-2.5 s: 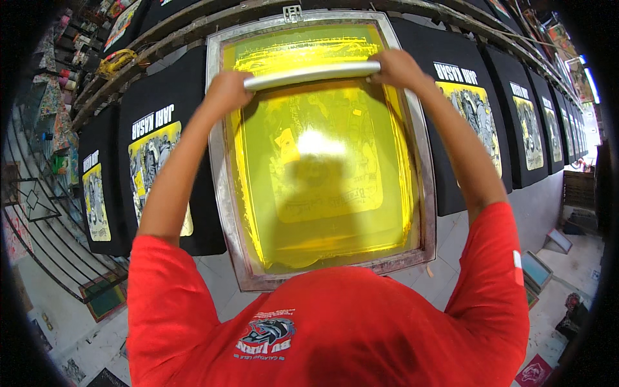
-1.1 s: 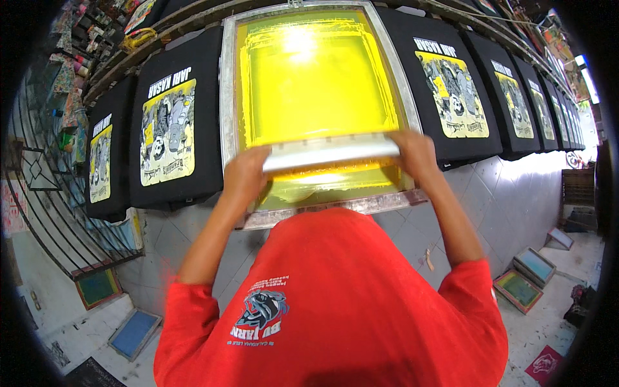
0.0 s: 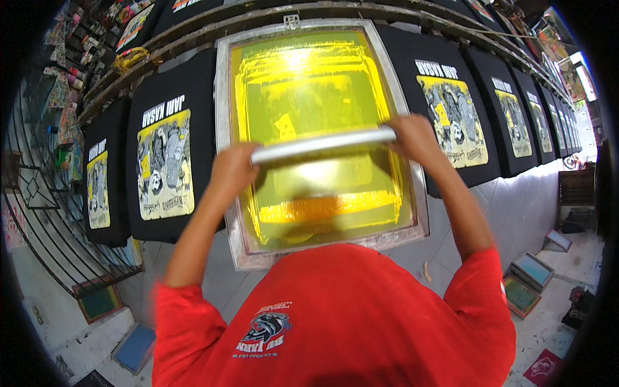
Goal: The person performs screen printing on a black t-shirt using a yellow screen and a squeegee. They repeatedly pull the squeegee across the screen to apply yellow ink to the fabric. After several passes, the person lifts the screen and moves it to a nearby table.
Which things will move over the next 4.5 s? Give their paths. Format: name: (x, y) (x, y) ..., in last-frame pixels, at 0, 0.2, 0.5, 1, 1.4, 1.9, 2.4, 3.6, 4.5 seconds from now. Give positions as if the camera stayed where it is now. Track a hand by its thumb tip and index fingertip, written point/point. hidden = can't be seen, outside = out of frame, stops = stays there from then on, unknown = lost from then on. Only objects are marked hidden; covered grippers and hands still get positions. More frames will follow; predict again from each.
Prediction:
aluminum squeegee: (323, 144) (335, 236) (329, 228) (307, 81) (315, 108) (335, 240) (333, 230) (185, 252) (187, 256)
yellow printing screen with metal frame: (315, 135) (315, 135) (315, 135) (315, 135) (315, 135) (315, 135) (310, 138) (169, 168) (178, 167)
left hand: (251, 168)/(256, 149) (270, 247)/(274, 233) (271, 237)/(274, 226) (250, 95)/(254, 86) (249, 128)/(254, 114) (294, 262)/(285, 240) (227, 225)/(233, 232) (128, 238)/(138, 243) (136, 254)/(128, 246)
right hand: (386, 142)/(380, 128) (396, 229)/(391, 213) (389, 224)/(383, 204) (361, 84)/(356, 71) (376, 110)/(373, 95) (383, 245)/(388, 223) (426, 194)/(422, 200) (266, 229)/(273, 234) (241, 252)/(248, 238)

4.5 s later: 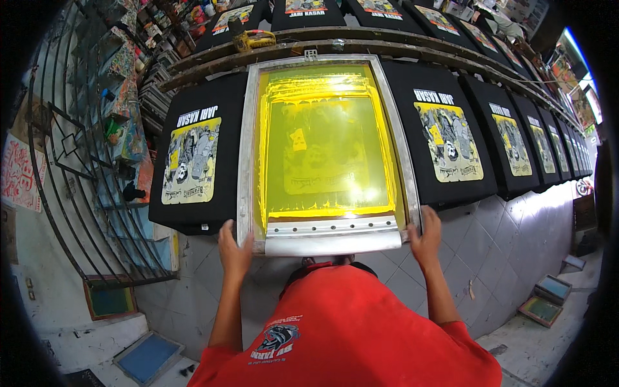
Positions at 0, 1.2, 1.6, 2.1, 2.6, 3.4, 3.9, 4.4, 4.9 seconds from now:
aluminum squeegee: (333, 237) (325, 90) (338, 215) (335, 170) (334, 195) (339, 229) (331, 183) (318, 77) (333, 163)
left hand: (253, 233)/(237, 223) (284, 98)/(287, 90) (283, 214)/(289, 202) (276, 184)/(284, 175) (283, 197)/(289, 186) (282, 228)/(285, 216) (278, 182)/(286, 172) (273, 88)/(277, 83) (277, 169)/(284, 161)
right hand: (410, 225)/(418, 212) (368, 92)/(366, 85) (392, 210)/(389, 197) (388, 174)/(385, 167) (386, 195)/(378, 171) (399, 228)/(391, 211) (382, 185)/(377, 162) (360, 80)/(358, 72) (384, 164)/(378, 150)

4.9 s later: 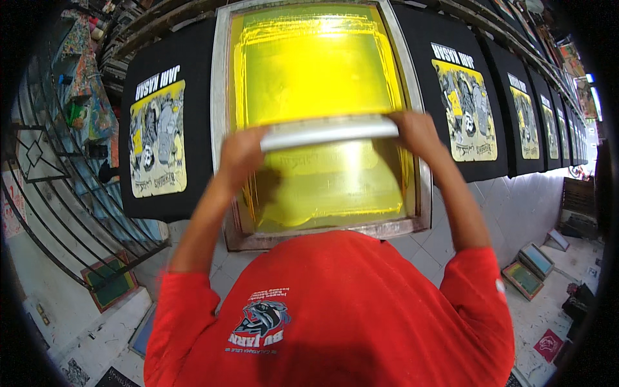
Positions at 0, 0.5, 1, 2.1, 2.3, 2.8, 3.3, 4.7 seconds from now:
aluminum squeegee: (329, 131) (336, 184) (333, 209) (334, 230) (331, 221) (313, 78) (319, 58) (323, 229)
yellow printing screen with metal frame: (318, 114) (318, 114) (318, 114) (318, 114) (318, 114) (318, 114) (318, 114) (305, 118)
left hand: (259, 145)/(267, 133) (267, 199)/(271, 193) (272, 216)/(278, 201) (276, 240)/(276, 221) (272, 227)/(276, 212) (252, 92)/(260, 81) (242, 75)/(256, 63) (207, 215)/(212, 220)
right hand: (391, 135)/(385, 117) (401, 181)/(398, 170) (390, 214)/(388, 186) (399, 228)/(393, 213) (394, 221)/(387, 202) (372, 87)/(364, 65) (381, 68)/(379, 52) (430, 193)/(423, 201)

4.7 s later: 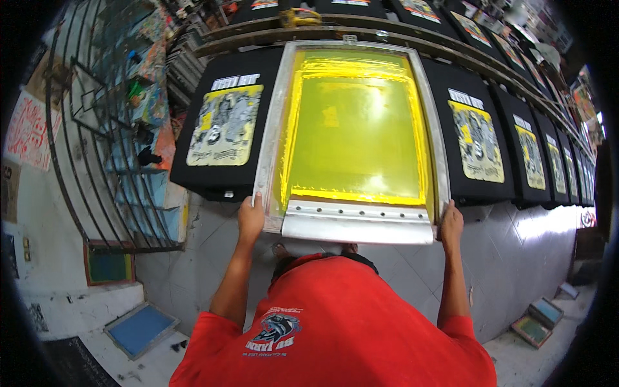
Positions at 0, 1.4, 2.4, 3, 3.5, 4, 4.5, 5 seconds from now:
aluminum squeegee: (358, 223) (226, 204) (223, 204) (219, 201) (228, 155) (259, 71) (251, 130) (216, 187)
yellow printing screen with metal frame: (355, 134) (231, 127) stops
left hand: (257, 191)/(257, 201) (165, 181)/(168, 188) (162, 185)/(171, 185) (163, 185)/(161, 177) (179, 151)/(183, 142) (218, 75)/(222, 67) (214, 106)/(221, 102) (172, 165)/(179, 158)
right hand: (449, 202)/(444, 212) (312, 185)/(314, 201) (295, 210)/(306, 199) (257, 221)/(254, 201) (265, 148)/(266, 142) (286, 71)/(288, 63) (273, 157)/(276, 150) (241, 208)/(239, 192)

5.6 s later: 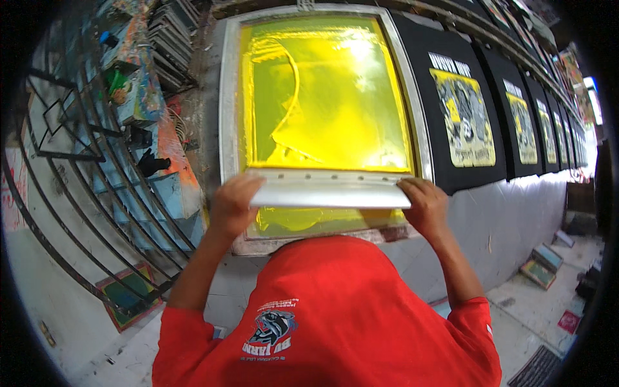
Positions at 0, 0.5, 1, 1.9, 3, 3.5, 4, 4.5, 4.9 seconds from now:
aluminum squeegee: (331, 190) (316, 33) (311, 70) (314, 40) (328, 158) (330, 181) (313, 48) (339, 236) (336, 234)
left hand: (253, 198)/(262, 178) (256, 40)/(260, 31) (258, 100)/(251, 94) (261, 48)/(261, 38) (261, 182)/(263, 165) (259, 188)/(269, 170) (256, 61)/(260, 51) (267, 249)/(272, 227) (272, 239)/(274, 223)
right hand: (405, 195)/(400, 180) (371, 38)/(370, 28) (362, 53)/(354, 44) (370, 41)/(366, 31) (401, 162)/(397, 150) (393, 176)/(391, 160) (373, 51)/(371, 43) (409, 232)/(404, 218) (403, 230)/(398, 214)

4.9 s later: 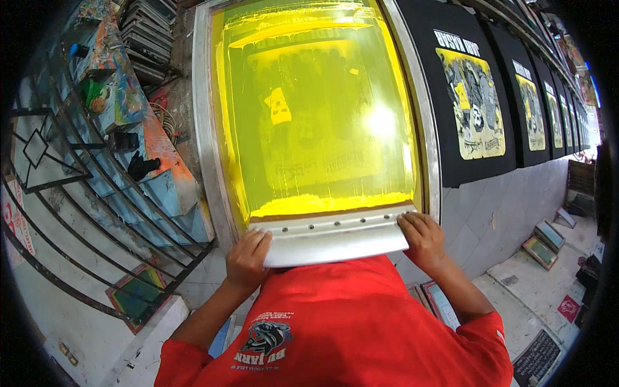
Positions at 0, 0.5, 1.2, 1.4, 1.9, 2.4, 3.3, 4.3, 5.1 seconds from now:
aluminum squeegee: (336, 237) (336, 240) (331, 201) (322, 123) outside (323, 123) (334, 220) (325, 143) (325, 142)
left hand: (268, 249)/(268, 233) (266, 255)/(270, 235) (254, 217)/(262, 194) (241, 145)/(252, 121) (233, 24)/(235, 14) (247, 149)/(249, 128) (261, 240)/(268, 217) (236, 161)/(240, 140) (243, 162)/(254, 140)
right hand: (407, 232)/(403, 217) (408, 233)/(403, 219) (403, 196)/(399, 182) (393, 122)/(390, 108) (368, 7)/outside (401, 120)/(394, 108) (403, 214)/(401, 199) (411, 140)/(407, 125) (398, 138)/(393, 123)

